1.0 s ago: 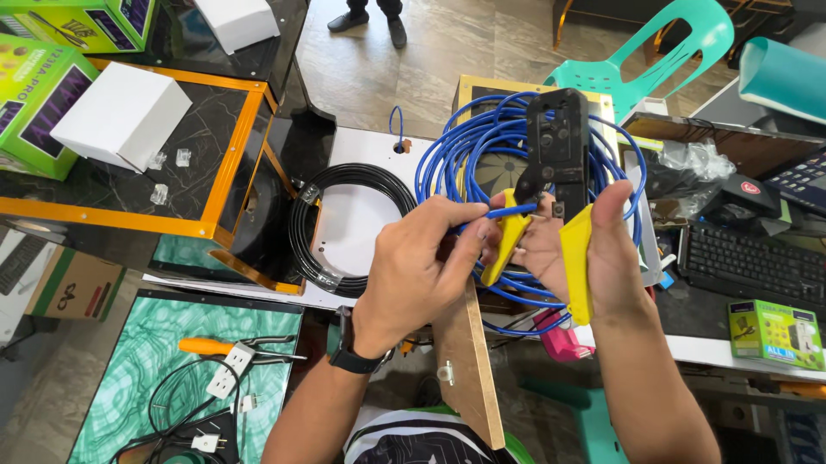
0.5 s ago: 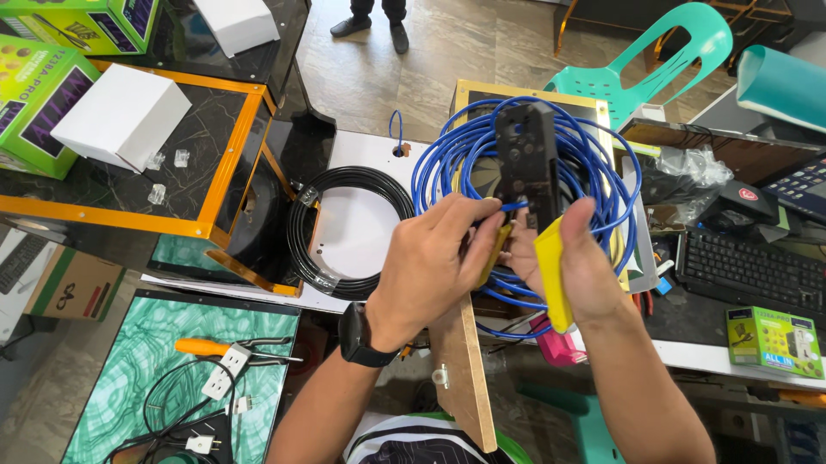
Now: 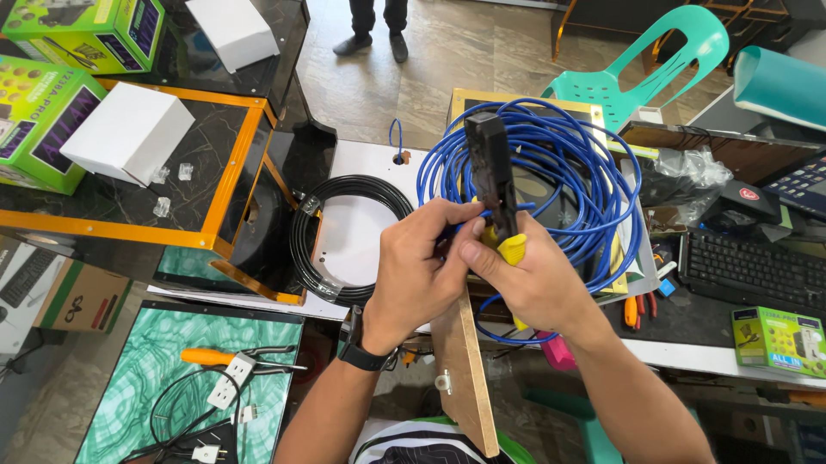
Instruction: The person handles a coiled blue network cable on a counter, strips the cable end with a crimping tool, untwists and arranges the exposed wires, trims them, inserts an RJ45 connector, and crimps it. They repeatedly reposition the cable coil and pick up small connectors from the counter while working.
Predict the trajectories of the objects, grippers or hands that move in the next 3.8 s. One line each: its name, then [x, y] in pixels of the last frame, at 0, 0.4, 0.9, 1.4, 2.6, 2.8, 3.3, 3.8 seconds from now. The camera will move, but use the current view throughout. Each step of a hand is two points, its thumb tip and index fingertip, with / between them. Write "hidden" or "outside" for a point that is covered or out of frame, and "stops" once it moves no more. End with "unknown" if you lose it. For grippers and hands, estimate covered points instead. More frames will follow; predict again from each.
crimping tool with yellow handles: [499, 200] [463, 196] [437, 194] [444, 224] [523, 200] stops
coiled blue network cable: [532, 193] [524, 193] [523, 188] [513, 196] [517, 199] stops
left hand: [476, 224]/[475, 210] [460, 219]/[458, 207] [446, 215]/[438, 196] [437, 226]/[444, 201] [454, 220]/[468, 209] [456, 220]/[469, 210] [464, 198]/[468, 195] [470, 213]/[479, 208]
right hand: [466, 249]/[470, 223] [445, 236]/[465, 214] [432, 230]/[470, 183] [481, 241]/[486, 178] [491, 174]/[483, 197] [475, 175]/[473, 195] [489, 199]/[491, 183] [506, 189]/[489, 199]

